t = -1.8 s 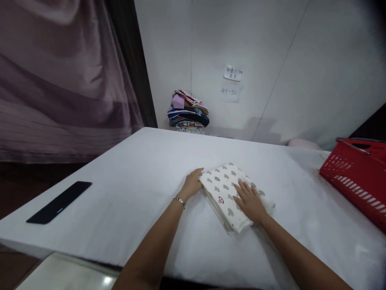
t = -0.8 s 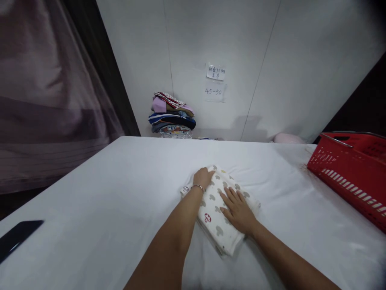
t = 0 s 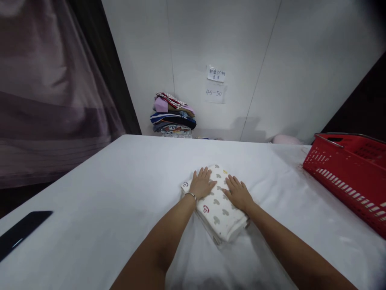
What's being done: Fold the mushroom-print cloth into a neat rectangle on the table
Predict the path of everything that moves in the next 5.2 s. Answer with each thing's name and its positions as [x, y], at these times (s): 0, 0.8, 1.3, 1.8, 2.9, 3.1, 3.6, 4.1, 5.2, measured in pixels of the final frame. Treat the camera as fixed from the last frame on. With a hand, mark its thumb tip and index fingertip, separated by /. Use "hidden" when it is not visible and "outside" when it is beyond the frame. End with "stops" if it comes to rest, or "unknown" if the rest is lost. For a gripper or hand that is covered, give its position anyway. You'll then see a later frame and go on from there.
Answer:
white mushroom-print cloth: [218, 200] [219, 195] [224, 202] [225, 203] [225, 204] [224, 203] [224, 203] [219, 197] [219, 195]
left hand: [216, 182]/[212, 172] [221, 211]/[222, 201] [217, 239]/[218, 230] [230, 247]/[225, 240] [223, 245]/[220, 246] [225, 244]/[222, 244] [224, 250]/[227, 246] [235, 238]/[233, 235] [240, 231]/[237, 230]
right hand: [223, 190]/[224, 178] [226, 191]/[227, 181] [240, 218]/[231, 211] [232, 235]/[225, 230] [233, 236]/[230, 236] [232, 238]/[228, 238] [232, 242]/[226, 241] [253, 207]/[247, 205] [255, 212]/[249, 209]

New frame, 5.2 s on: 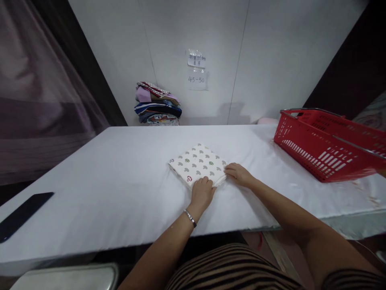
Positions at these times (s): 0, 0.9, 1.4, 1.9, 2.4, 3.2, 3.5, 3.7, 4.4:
white mushroom-print cloth: [198, 165] [198, 165] [199, 167] [201, 167] [200, 170] [196, 172] [198, 177] [204, 177] [196, 188]
left hand: [214, 187]/[212, 188] [218, 186]/[217, 183] [212, 186]/[214, 186] [214, 192]/[216, 187] [189, 196]/[195, 193] [204, 189]/[208, 177] [203, 195]/[211, 184] [206, 190]/[213, 178] [173, 179]/[172, 180]
right hand: [227, 174]/[223, 174] [229, 175]/[224, 174] [227, 174]/[222, 175] [218, 166]/[221, 161] [218, 178]/[224, 180] [216, 174]/[214, 182] [224, 162]/[216, 170] [225, 158]/[220, 160] [213, 177]/[214, 167]

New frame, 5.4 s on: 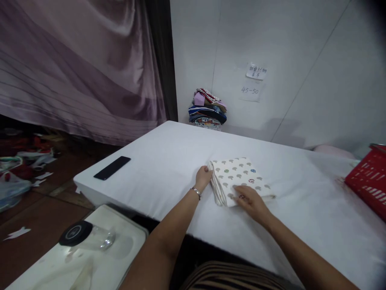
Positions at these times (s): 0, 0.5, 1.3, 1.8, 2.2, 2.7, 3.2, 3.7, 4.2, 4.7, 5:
left hand: [212, 171]/[209, 168] [217, 165]/[214, 170] [216, 163]/[214, 168] [219, 170]/[216, 173] [216, 172]/[214, 176] [215, 163]/[214, 168] [211, 162]/[210, 167] [230, 171]/[224, 161] [227, 171]/[221, 162] [236, 200]/[236, 182] [221, 195]/[231, 190]
right hand: [237, 197]/[234, 190] [236, 205]/[227, 194] [230, 204]/[224, 196] [227, 205]/[221, 196] [222, 205]/[218, 198] [222, 207]/[215, 201] [223, 211]/[213, 201] [219, 213]/[212, 201] [235, 188]/[235, 177] [263, 188]/[257, 180] [264, 194]/[256, 187]

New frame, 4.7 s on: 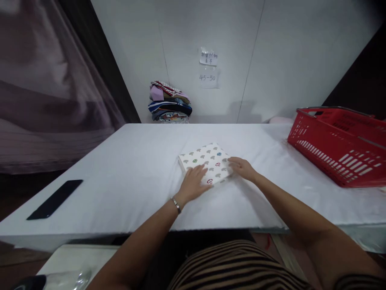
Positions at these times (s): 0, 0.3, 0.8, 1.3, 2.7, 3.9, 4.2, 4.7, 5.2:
left hand: [210, 184]/[208, 169] [197, 184]/[205, 177] [196, 185]/[200, 176] [195, 187]/[203, 183] [202, 168]/[193, 161] [189, 158]/[176, 149] [184, 162]/[176, 159] [182, 177]/[188, 173] [178, 176]/[186, 171]
right hand: [231, 166]/[226, 160] [233, 170]/[226, 166] [234, 171]/[225, 165] [231, 172]/[221, 169] [206, 155]/[207, 148] [223, 156]/[228, 151] [221, 163]/[225, 156] [205, 178]/[200, 175] [204, 176]/[199, 175]

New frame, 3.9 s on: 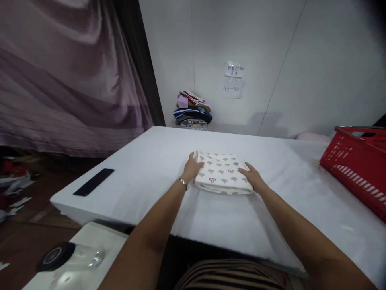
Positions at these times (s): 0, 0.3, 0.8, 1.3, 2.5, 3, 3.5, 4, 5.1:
left hand: [204, 165]/[193, 154] [198, 168]/[192, 164] [195, 183]/[202, 180] [191, 181]/[199, 178] [189, 181]/[188, 178] [197, 181]/[192, 179] [195, 182]/[192, 177] [195, 180]/[190, 178] [194, 175]/[190, 170]
right hand: [239, 168]/[245, 163] [236, 176]/[241, 169] [218, 188]/[213, 185] [216, 186]/[212, 184] [199, 178]/[200, 179] [200, 177]/[201, 180] [199, 179]/[199, 182] [198, 178]/[199, 182] [238, 194]/[231, 184]

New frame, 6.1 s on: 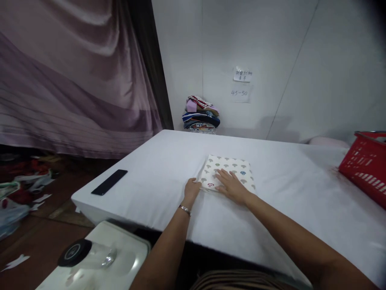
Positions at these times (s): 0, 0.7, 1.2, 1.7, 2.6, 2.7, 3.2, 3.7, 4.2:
left hand: [201, 184]/[197, 179] [211, 178]/[212, 174] [210, 180]/[208, 173] [218, 169]/[214, 163] [220, 177]/[221, 174] [222, 180]/[221, 174] [221, 185]/[224, 181] [224, 191]/[228, 192] [226, 191]/[228, 193]
right hand: [216, 188]/[214, 175] [211, 182]/[206, 178] [216, 170]/[218, 162] [229, 167]/[231, 159] [247, 186]/[245, 179] [248, 188]/[246, 180] [248, 192]/[243, 186] [247, 193]/[239, 189] [245, 196]/[240, 192]

